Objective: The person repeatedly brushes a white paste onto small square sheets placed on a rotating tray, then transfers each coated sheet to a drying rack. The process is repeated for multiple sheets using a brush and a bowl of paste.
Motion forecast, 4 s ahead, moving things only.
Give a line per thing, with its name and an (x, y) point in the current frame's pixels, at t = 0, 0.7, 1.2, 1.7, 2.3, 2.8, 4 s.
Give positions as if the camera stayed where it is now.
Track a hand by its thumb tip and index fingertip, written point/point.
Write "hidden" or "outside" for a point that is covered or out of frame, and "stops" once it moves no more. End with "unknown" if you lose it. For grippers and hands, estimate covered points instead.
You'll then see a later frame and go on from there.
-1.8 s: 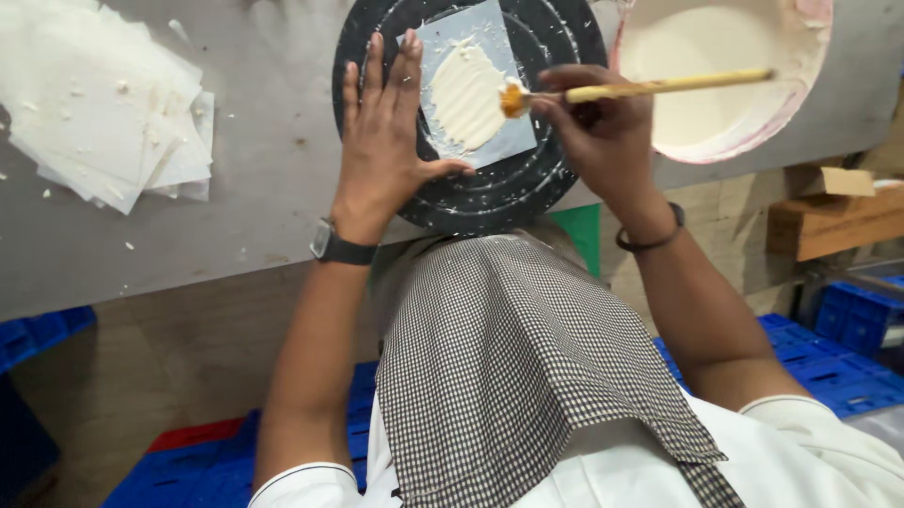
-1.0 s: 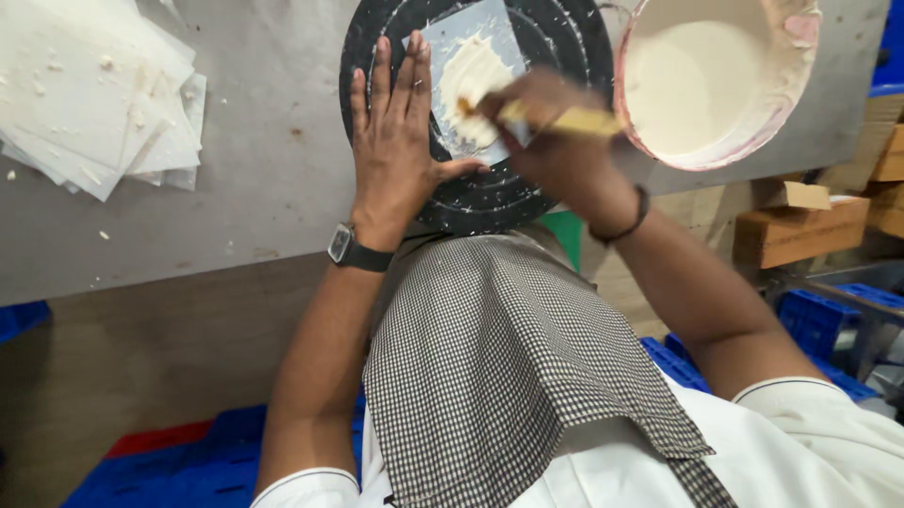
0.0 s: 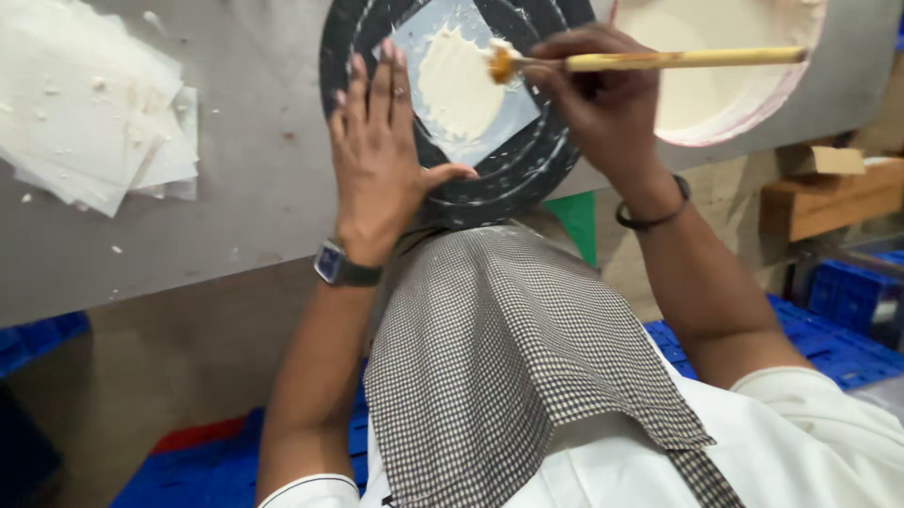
wooden-handled brush: (646, 61) (575, 94) (492, 151) (542, 138) (651, 124) hidden (856, 41)
translucent square sheet: (460, 80) (456, 106) (456, 106) (456, 106) (456, 106) (456, 106) (395, 116)
left hand: (473, 178)/(388, 52) (462, 186)/(400, 56) (476, 182)/(402, 62) (475, 180)/(400, 61) (474, 188)/(400, 62) (401, 82)/(373, 36) (399, 145)/(424, 131)
right hand: (530, 74)/(540, 62) (489, 102)/(501, 92) (474, 105)/(477, 103) (502, 103)/(497, 105) (549, 81)/(558, 73) (850, 45)/(869, 33) (388, 226)/(395, 194)

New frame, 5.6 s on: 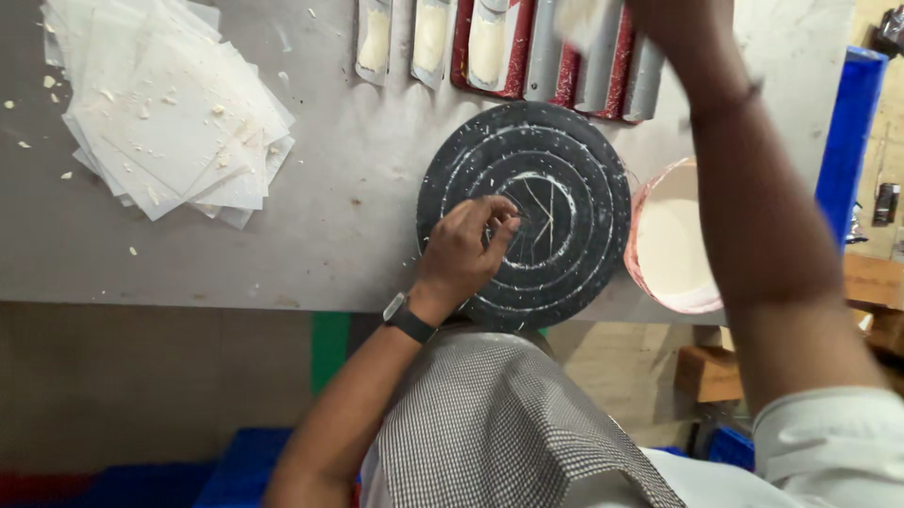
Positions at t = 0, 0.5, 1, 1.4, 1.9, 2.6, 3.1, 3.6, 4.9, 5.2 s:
wooden-handled brush: (760, 245) (760, 245) (760, 245) (760, 245) (760, 245) (760, 245) (760, 245) (760, 245) (711, 200) (795, 255)
translucent square sheet: hidden hidden hidden hidden (153, 114) (540, 210) (510, 218) stops
left hand: (516, 221)/(510, 210) (526, 253)/(512, 245) (515, 223)/(506, 221) (266, 132)/(221, 101) (121, 63)/(109, 64) (434, 213)/(449, 204) (462, 199)/(459, 162) (454, 195)/(452, 162) (472, 205)/(468, 187) (463, 204)/(461, 184)

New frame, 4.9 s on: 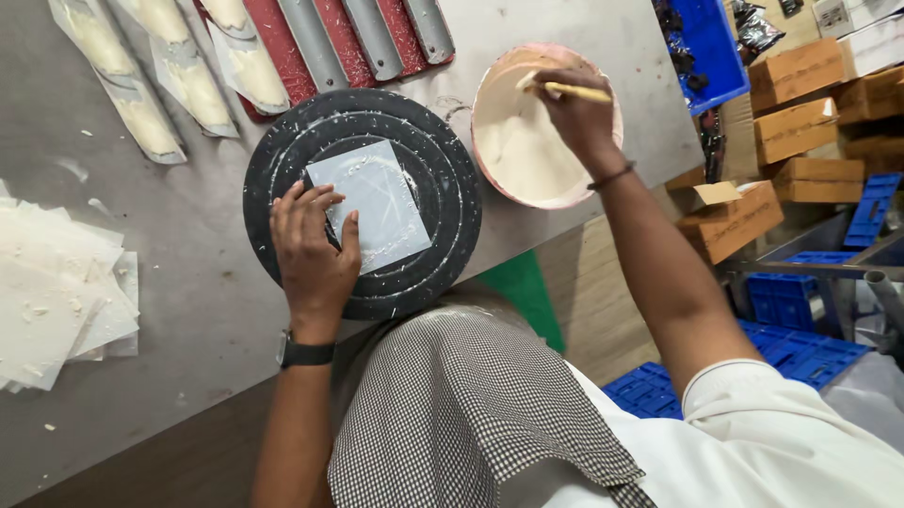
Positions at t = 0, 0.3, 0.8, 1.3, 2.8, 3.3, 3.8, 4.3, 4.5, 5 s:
wooden-handled brush: (565, 89) (656, 96) (597, 109) (422, 169) (604, 86) (627, 117) (573, 108) (371, 153) (371, 200) (396, 201)
black round turntable: (362, 203) (362, 203) (362, 203) (362, 203) (365, 200) (359, 207) (337, 206) (357, 201) stops
translucent square sheet: (367, 209) (367, 209) (367, 209) (367, 209) (375, 204) (365, 208) (342, 203) (356, 194) stops
left hand: (351, 214)/(338, 200) (345, 217)/(331, 202) (384, 243)/(318, 186) (419, 254)/(336, 181) (389, 281)/(311, 221) (366, 262)/(303, 208) (359, 260)/(263, 188) (376, 260)/(273, 186) (381, 256)/(280, 184) (381, 255)/(281, 182)
right hand: (536, 89)/(539, 80) (613, 85)/(614, 73) (523, 133)/(521, 127) (384, 181)/(390, 171) (541, 104)/(548, 97) (570, 97)/(572, 89) (535, 106)/(529, 107) (325, 174)/(329, 166) (343, 180)/(346, 171) (369, 188)/(370, 187)

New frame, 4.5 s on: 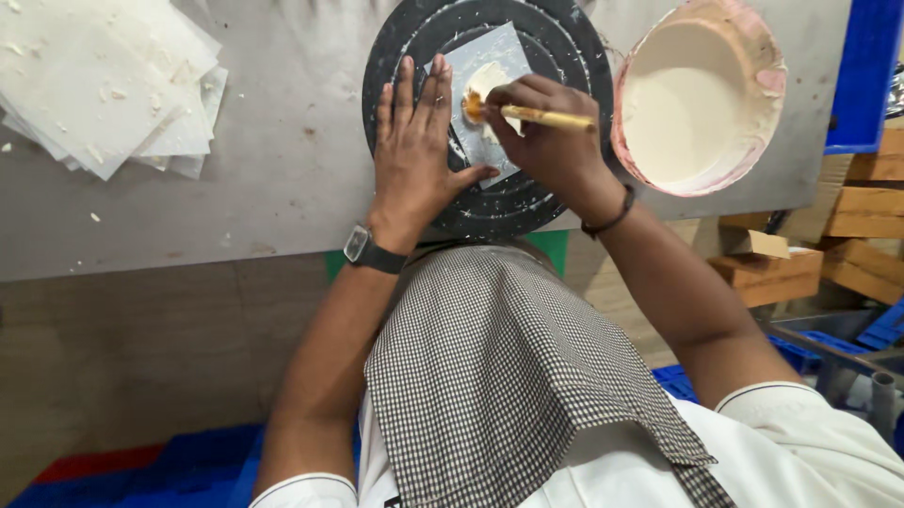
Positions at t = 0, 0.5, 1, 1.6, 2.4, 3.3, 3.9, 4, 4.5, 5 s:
wooden-handled brush: (528, 114) (551, 125) (569, 140) (759, 104) (779, 115) (535, 139) (595, 101) (571, 133) (639, 118) (741, 84)
translucent square sheet: (492, 104) (492, 104) (492, 104) (489, 115) (484, 120) (493, 113) (493, 113) (493, 113) (493, 113) (504, 118)
left hand: (495, 176)/(438, 64) (494, 174)/(439, 62) (486, 176)/(449, 54) (482, 165)/(430, 65) (488, 148)/(441, 81) (502, 192)/(447, 80) (498, 192)/(445, 80) (495, 191)/(442, 79) (497, 196)/(440, 83) (495, 169)/(446, 72)
right hand: (506, 84)/(515, 76) (527, 102)/(530, 101) (543, 115)/(549, 108) (686, 89)/(696, 89) (763, 97)/(754, 89) (514, 102)/(519, 97) (532, 110)/(533, 107) (533, 120)/(534, 119) (567, 105)/(573, 100) (681, 77)/(689, 77)

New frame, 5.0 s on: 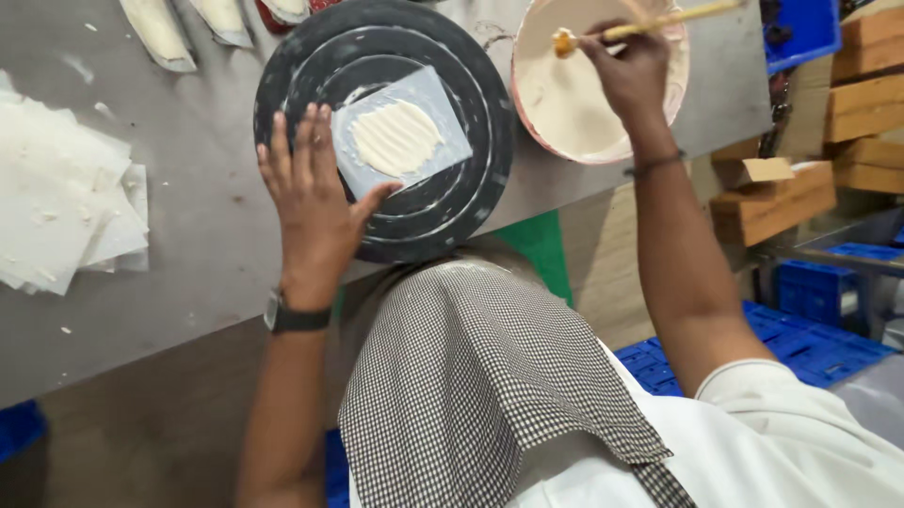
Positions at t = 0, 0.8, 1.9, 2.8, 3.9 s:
wooden-handled brush: (647, 27) (688, 41) (445, 137) (538, 95) (444, 146)
left hand: (405, 186)/(321, 107) (407, 165)/(331, 106) (422, 195)/(329, 96) (414, 225)/(323, 137) (432, 207)/(339, 112)
right hand: (585, 37)/(593, 34) (663, 32)/(645, 36) (410, 110)/(411, 103) (455, 115)/(461, 104) (413, 112)/(411, 107)

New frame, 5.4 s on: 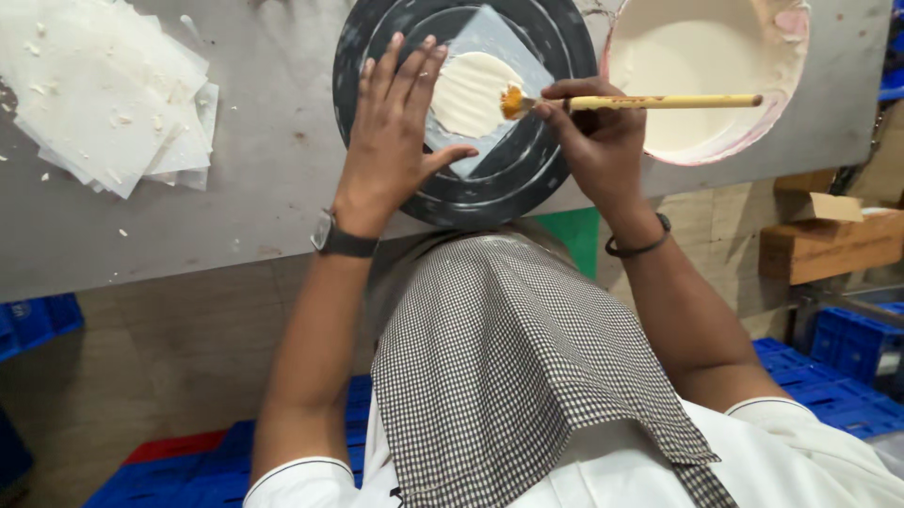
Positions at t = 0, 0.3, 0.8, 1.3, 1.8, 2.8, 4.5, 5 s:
wooden-handled brush: (631, 102) (586, 84) (572, 44) (592, 52) (639, 58) (879, 49) hidden hidden
translucent square sheet: (475, 92) (469, 87) (469, 87) (469, 87) (469, 87) (454, 92) (301, 143) (301, 143)
left hand: (479, 157)/(438, 44) (473, 164)/(422, 47) (485, 162)/(417, 57) (479, 161)/(409, 61) (473, 165)/(408, 61) (401, 77)/(375, 51) (235, 137)/(207, 127) (43, 113)/(35, 110)
right hand: (543, 108)/(551, 94) (504, 93)/(513, 83) (495, 48)/(499, 41) (500, 74)/(505, 67) (542, 67)/(550, 59) (879, 59)/(845, 72) (885, 85)/(882, 98) unknown

